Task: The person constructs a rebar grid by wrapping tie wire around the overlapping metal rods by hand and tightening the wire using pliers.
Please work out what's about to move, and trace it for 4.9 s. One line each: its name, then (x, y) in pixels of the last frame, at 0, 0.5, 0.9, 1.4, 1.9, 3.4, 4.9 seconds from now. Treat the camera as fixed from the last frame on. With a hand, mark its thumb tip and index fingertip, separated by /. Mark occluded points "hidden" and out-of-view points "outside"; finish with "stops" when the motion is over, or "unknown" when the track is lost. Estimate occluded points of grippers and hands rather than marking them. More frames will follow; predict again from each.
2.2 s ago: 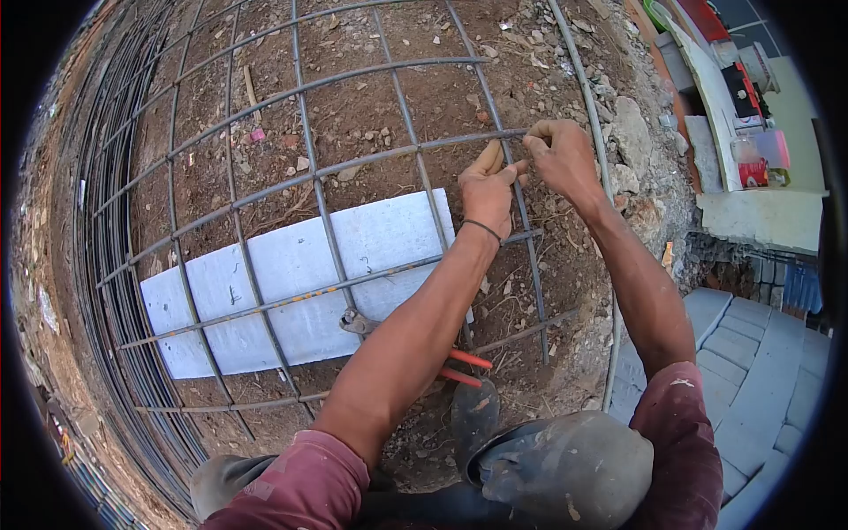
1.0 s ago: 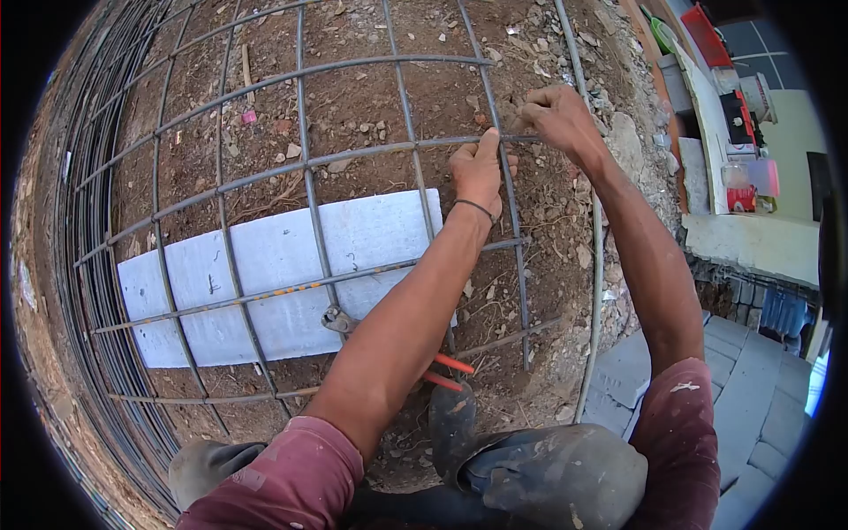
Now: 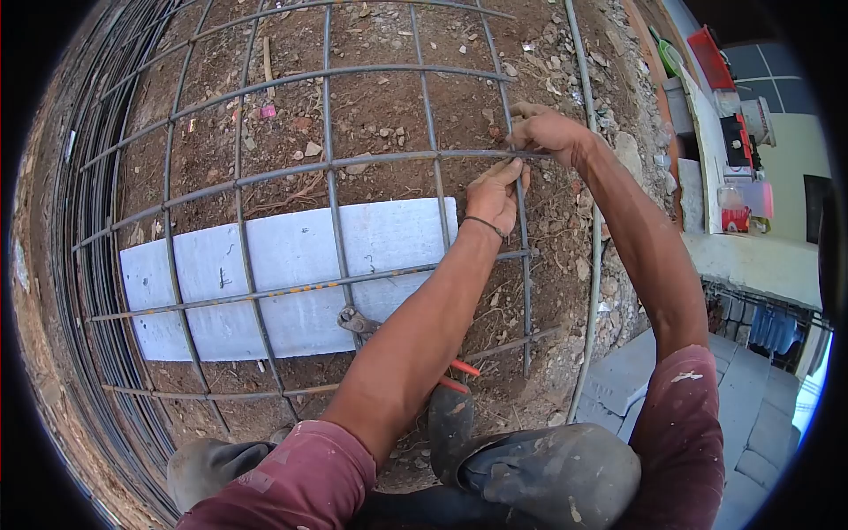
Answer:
left hand: (514, 156)/(514, 156) (515, 169)/(508, 140) (517, 173)/(514, 150) (508, 165)/(513, 149) (508, 155)/(513, 149) stops
right hand: (510, 129)/(508, 134) (516, 111)/(521, 109) (494, 146)/(480, 143) (519, 143)/(512, 136) (532, 173)/(521, 155) (518, 140)/(515, 130) (533, 132)/(542, 144)

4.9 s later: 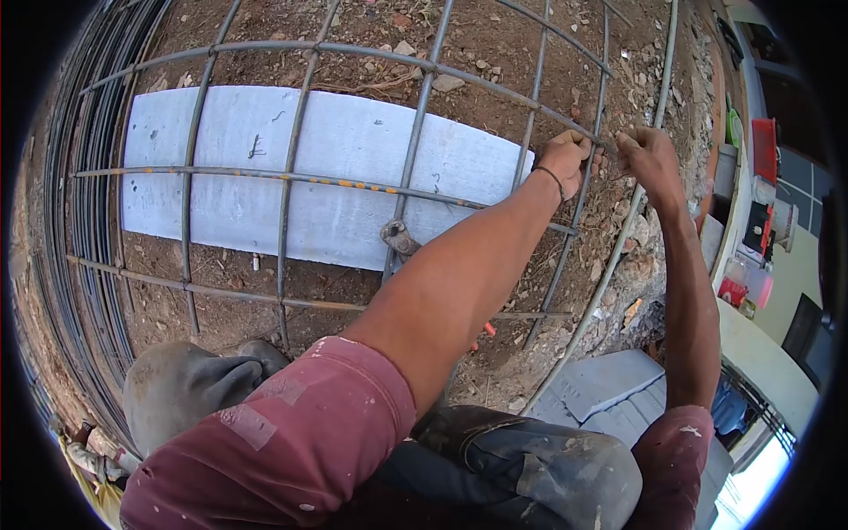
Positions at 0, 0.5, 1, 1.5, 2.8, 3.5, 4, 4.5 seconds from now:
pliers with orange-red handles: (404, 244) (395, 242) (605, 296) (663, 182) (659, 159) (652, 190) (663, 156) (661, 149)
right hand: (623, 130)/(625, 144) (452, 323)/(471, 294) (604, 331)/(601, 323) (681, 212)/(665, 181) (682, 178)/(692, 172) (656, 207)/(662, 202) (684, 164)/(693, 165) (685, 174)/(695, 163)

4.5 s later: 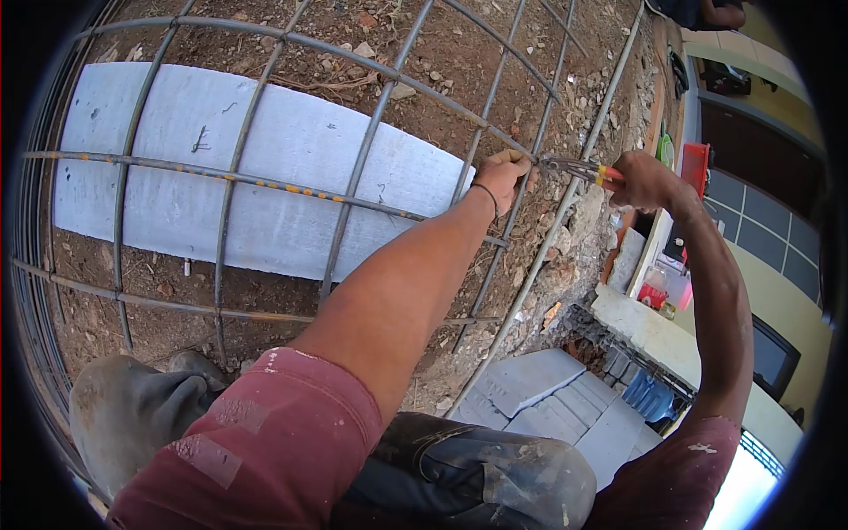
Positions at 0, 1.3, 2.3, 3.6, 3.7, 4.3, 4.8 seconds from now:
pliers with orange-red handles: (596, 172) (593, 172) (592, 157) (522, 259) (516, 278) (574, 242) (585, 259)
left hand: (527, 156)/(530, 157) (526, 155)/(527, 156) (504, 148)/(509, 148) (515, 212)/(495, 197) (513, 224)/(499, 202) (533, 187)/(545, 150) (556, 138)/(555, 126)
right hand: (618, 197)/(628, 188) (601, 167)/(631, 196) (607, 173)/(613, 151) (512, 266)/(506, 272) (510, 277)/(496, 278) (577, 232)/(563, 230) (585, 252)/(573, 254)

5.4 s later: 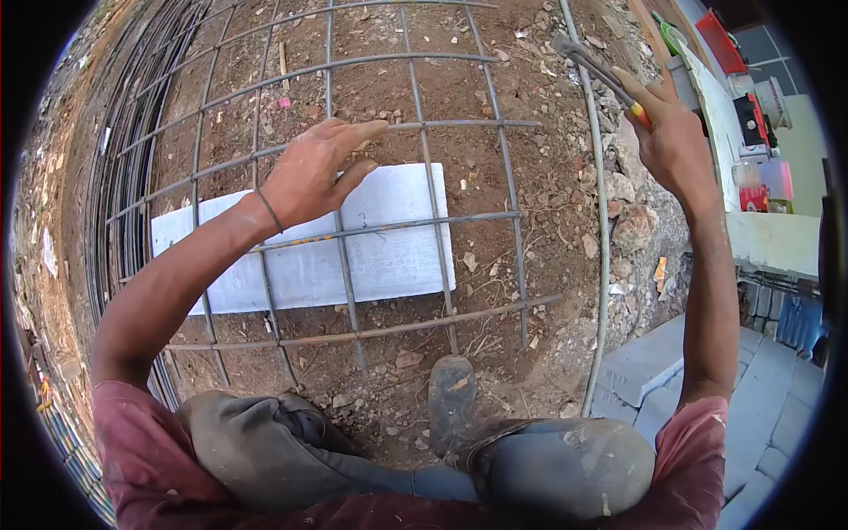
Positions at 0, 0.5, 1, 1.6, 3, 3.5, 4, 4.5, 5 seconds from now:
pliers with orange-red handles: (631, 101) (522, 70) (521, 82) (537, 102) (548, 110) (369, 253) (303, 370) (295, 322) (298, 321)
thin tie wire: hidden hidden hidden hidden hidden hidden (260, 335) (173, 356) (212, 358)
left hand: (368, 165)/(385, 121) (333, 196)/(301, 140) (334, 200)/(303, 144) (335, 201)/(301, 146) (329, 203)/(285, 145) (279, 252)/(252, 204) (262, 336)/(275, 328) (174, 356)/(178, 337) (198, 364)/(200, 343)
right hand: (635, 107)/(625, 81) (547, 60)/(507, 37) (542, 65)/(514, 49) (572, 124)/(580, 115) (559, 136)/(574, 129) (361, 265)/(382, 286) (294, 385)/(300, 360) (310, 336)/(281, 296) (226, 368)/(225, 350)

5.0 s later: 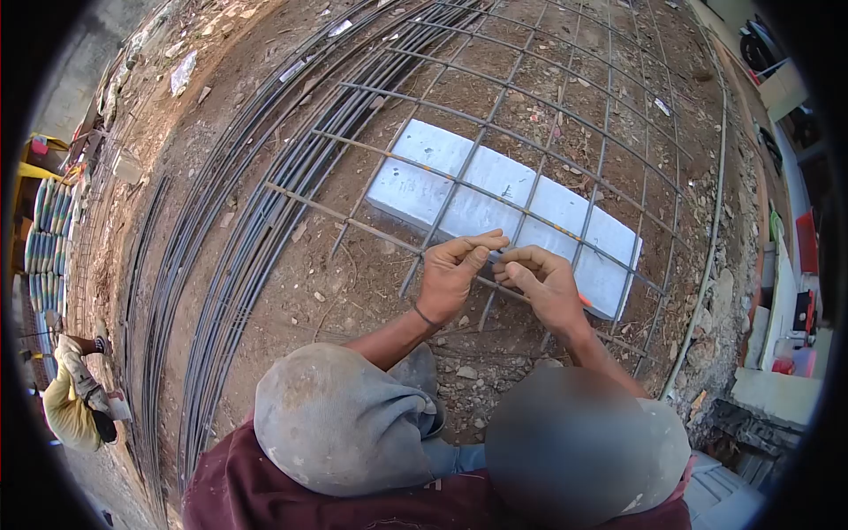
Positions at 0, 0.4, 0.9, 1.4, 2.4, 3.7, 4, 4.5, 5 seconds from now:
white rectangular block: (506, 208) (506, 208) (506, 208) (506, 208) (506, 208) (510, 219) (522, 182) (536, 157) (536, 157)
steel rebar grid: (545, 151) (545, 151) (545, 151) (545, 151) (545, 148) (556, 129) (561, 133) (544, 137) (540, 146)
thin tie wire: (498, 252) (514, 267) (488, 282) (510, 363) hidden hidden hidden hidden (555, 378)
left hand: (488, 246)/(498, 234) (508, 265)/(512, 252) (488, 270)/(490, 264) (489, 281)/(495, 288) (487, 263)/(498, 290) (494, 259)/(504, 287) (502, 262)/(512, 291) (485, 263)/(493, 288) (486, 267)/(495, 293)
right hand: (509, 266)/(504, 255) (514, 268)/(508, 269) (494, 291)/(491, 290) (514, 369)/(508, 371) (545, 303)/(555, 305) (530, 273)/(558, 252) (545, 238)/(573, 215) (551, 272)/(570, 254) (561, 389)/(559, 374)

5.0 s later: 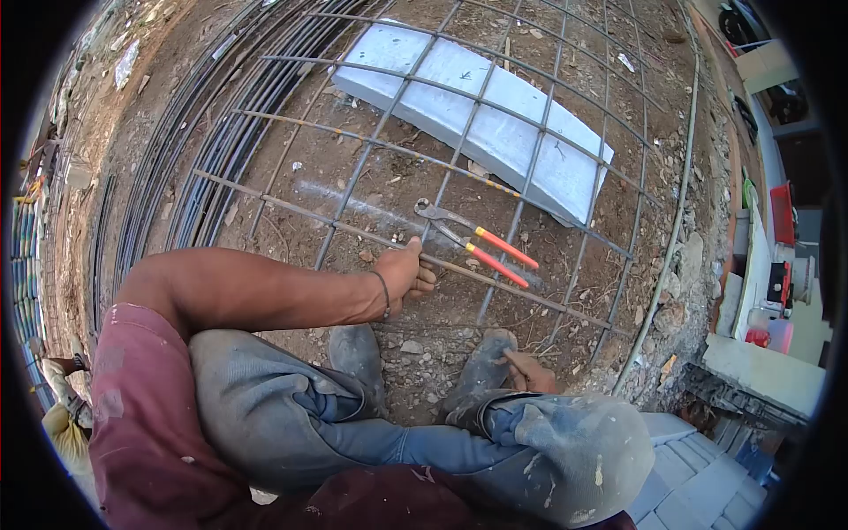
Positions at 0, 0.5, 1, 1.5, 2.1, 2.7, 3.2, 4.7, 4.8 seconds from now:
thin tie wire: (504, 352) (570, 187) (458, 180) (459, 175) (448, 170) (449, 165) (455, 165) stops
left hand: (417, 236)/(429, 264) (438, 185)/(432, 168) (409, 169)/(426, 180) (442, 168)/(445, 169) (435, 172)/(432, 167) (436, 164)/(440, 156) (449, 155)/(455, 161) stops
right hand: (512, 365)/(508, 349) (608, 181)/(604, 192) (482, 189)/(492, 200) (476, 183)/(484, 189) (463, 176)/(466, 173) (462, 169)/(458, 159) (463, 165)/(457, 152) (461, 156)/(473, 164) (464, 162)/(483, 167)

